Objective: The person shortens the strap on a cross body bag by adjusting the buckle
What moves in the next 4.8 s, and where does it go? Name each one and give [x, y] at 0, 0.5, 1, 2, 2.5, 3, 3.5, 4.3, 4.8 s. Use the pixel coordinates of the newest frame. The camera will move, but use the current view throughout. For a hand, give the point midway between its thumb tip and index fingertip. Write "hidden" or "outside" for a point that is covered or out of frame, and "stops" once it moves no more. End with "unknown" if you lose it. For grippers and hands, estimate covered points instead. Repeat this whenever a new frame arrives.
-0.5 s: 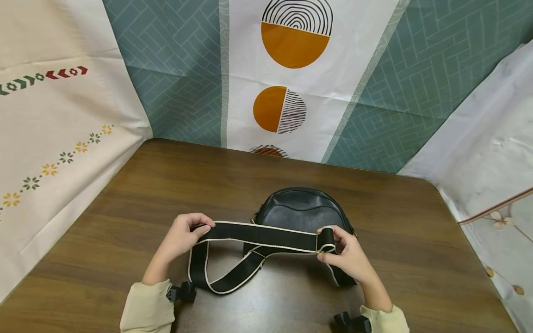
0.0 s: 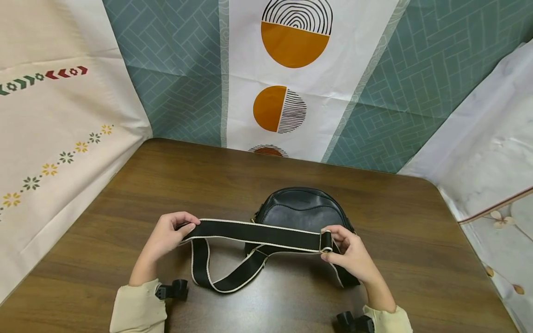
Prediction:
left hand: [193, 225] [190, 225] [205, 221] [240, 225] [277, 235] [306, 248] [307, 252] [311, 255] [304, 247]
right hand: [320, 245] [321, 244] [317, 243] [313, 245] [310, 245] [311, 244] [314, 250] [311, 252] [321, 253]

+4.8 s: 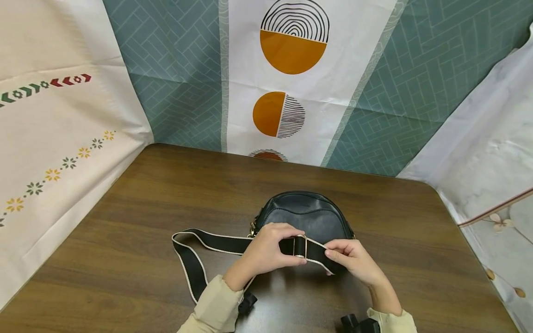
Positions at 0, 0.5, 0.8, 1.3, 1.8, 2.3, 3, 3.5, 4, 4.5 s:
right hand: [321, 255] [318, 254] [319, 251] [314, 253] [308, 250] [312, 251] [306, 249] [312, 252] stops

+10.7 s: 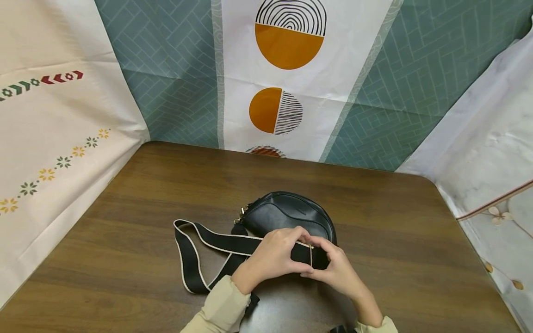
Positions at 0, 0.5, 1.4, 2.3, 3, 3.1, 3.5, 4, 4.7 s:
left hand: [308, 256] [298, 256] [277, 251] [276, 249] [253, 244] [248, 244] [228, 247] [217, 264] [233, 255]
right hand: [302, 257] [302, 257] [312, 252] [315, 254] [330, 266] [331, 267] [336, 270] stops

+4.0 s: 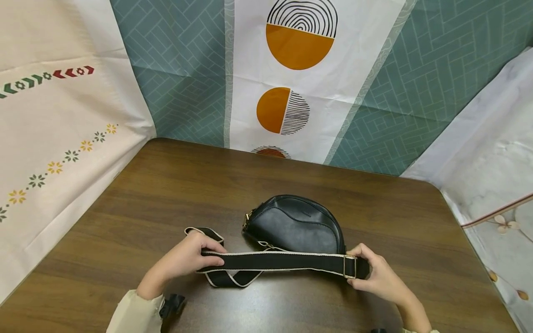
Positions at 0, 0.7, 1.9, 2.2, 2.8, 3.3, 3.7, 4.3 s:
left hand: [224, 261] [240, 253] [261, 248] [261, 247] [259, 246] [250, 241] [245, 242] [238, 251]
right hand: [347, 270] [343, 270] [337, 289] [336, 288] [342, 271] [362, 268] [365, 272] [381, 268]

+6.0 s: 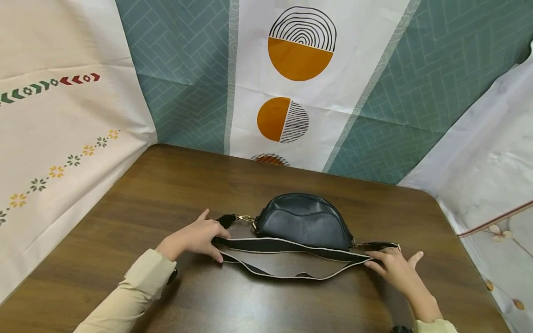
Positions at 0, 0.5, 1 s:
left hand: [223, 253] [219, 252] [208, 247]
right hand: [364, 262] [372, 277] [389, 289]

